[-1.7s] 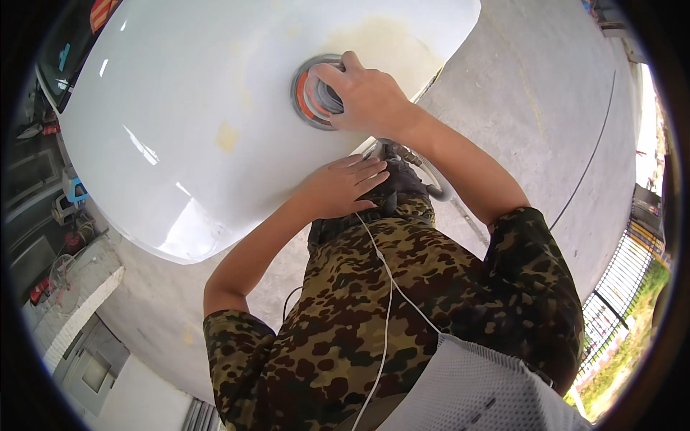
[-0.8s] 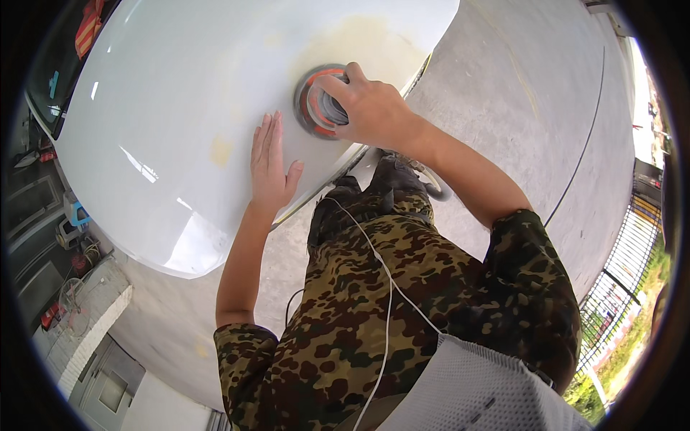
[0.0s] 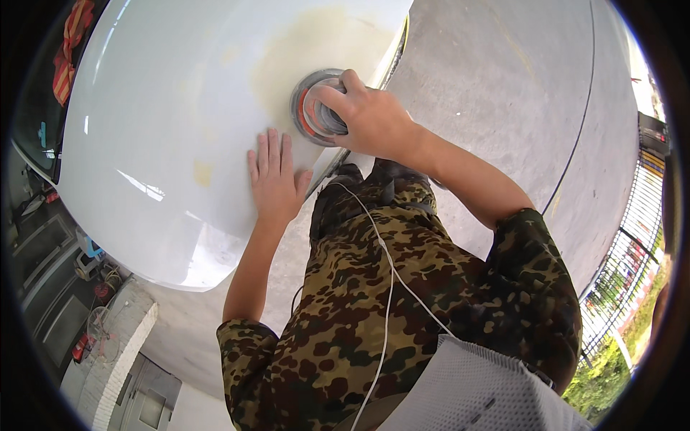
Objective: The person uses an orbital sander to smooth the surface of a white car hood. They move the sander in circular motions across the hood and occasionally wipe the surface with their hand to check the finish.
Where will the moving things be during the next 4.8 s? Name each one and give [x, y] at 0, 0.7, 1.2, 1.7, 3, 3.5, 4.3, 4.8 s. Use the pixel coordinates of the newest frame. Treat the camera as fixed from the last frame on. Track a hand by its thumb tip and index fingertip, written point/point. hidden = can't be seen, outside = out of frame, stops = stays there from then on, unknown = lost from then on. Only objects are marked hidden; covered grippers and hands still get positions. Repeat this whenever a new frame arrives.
orange and gray orbital sander: [325, 107] [316, 121] [396, 18] [296, 120] [342, 9] [262, 81] [307, 16] [214, 93]
left hand: [307, 170]/[285, 136] [295, 155]/[262, 121] [337, 177]/[333, 143] [334, 209]/[337, 190] [302, 171]/[289, 143] [298, 175]/[282, 147] [327, 144]/[292, 106] [245, 228]/[216, 221]
right hand: [340, 129]/[321, 89] [331, 145]/[310, 110] [393, 25]/outside [315, 140]/[282, 109] [345, 17]/outside [280, 92]/[248, 61] [314, 24]/outside [225, 95]/[192, 71]

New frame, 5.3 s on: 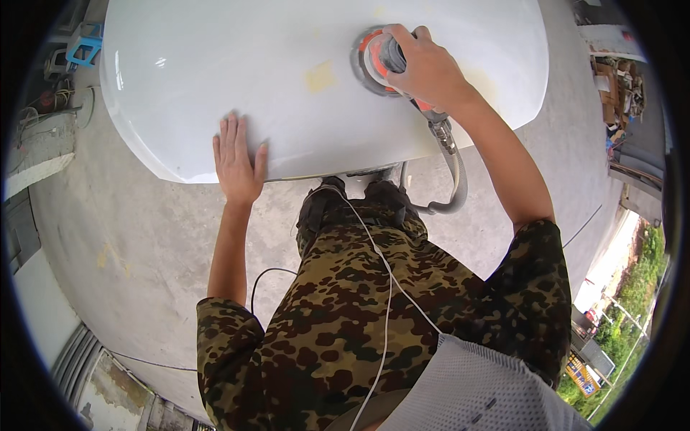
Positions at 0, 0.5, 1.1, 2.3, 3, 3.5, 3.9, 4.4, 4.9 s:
orange and gray orbital sander: [384, 59] [368, 71] [404, 22] [455, 28] [437, 24] [338, 85] [351, 67] [360, 60] [348, 73]
left hand: [261, 145]/[241, 119] [263, 144]/[244, 118] [264, 144]/[244, 119] [262, 141]/[243, 115] [268, 139]/[248, 112] [270, 137]/[250, 111] [272, 136]/[252, 110] [276, 137]/[256, 110] [279, 136]/[258, 109]
right hand: [396, 75]/[390, 31] [385, 85]/[373, 40] [412, 30]/outside [456, 32]/[462, 5] [442, 33]/[446, 2] [352, 107]/[335, 63] [369, 80]/[357, 36] [371, 76]/[361, 34] [369, 87]/[353, 43]

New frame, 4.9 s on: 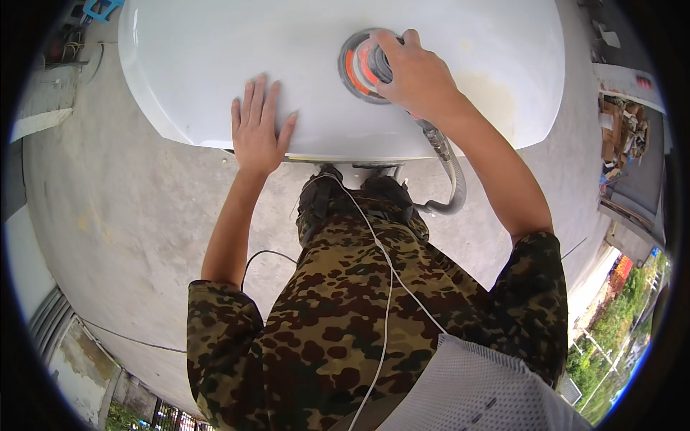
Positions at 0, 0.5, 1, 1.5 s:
orange and gray orbital sander: [371, 66] [361, 60] [377, 41] [358, 56]
left hand: [291, 115]/[275, 84] [293, 114]/[276, 84] [293, 114]/[276, 83] [280, 90]/[265, 63]
right hand: [389, 82]/[381, 38] [378, 74]/[372, 29] [393, 49]/[391, 11] [366, 72]/[359, 28]

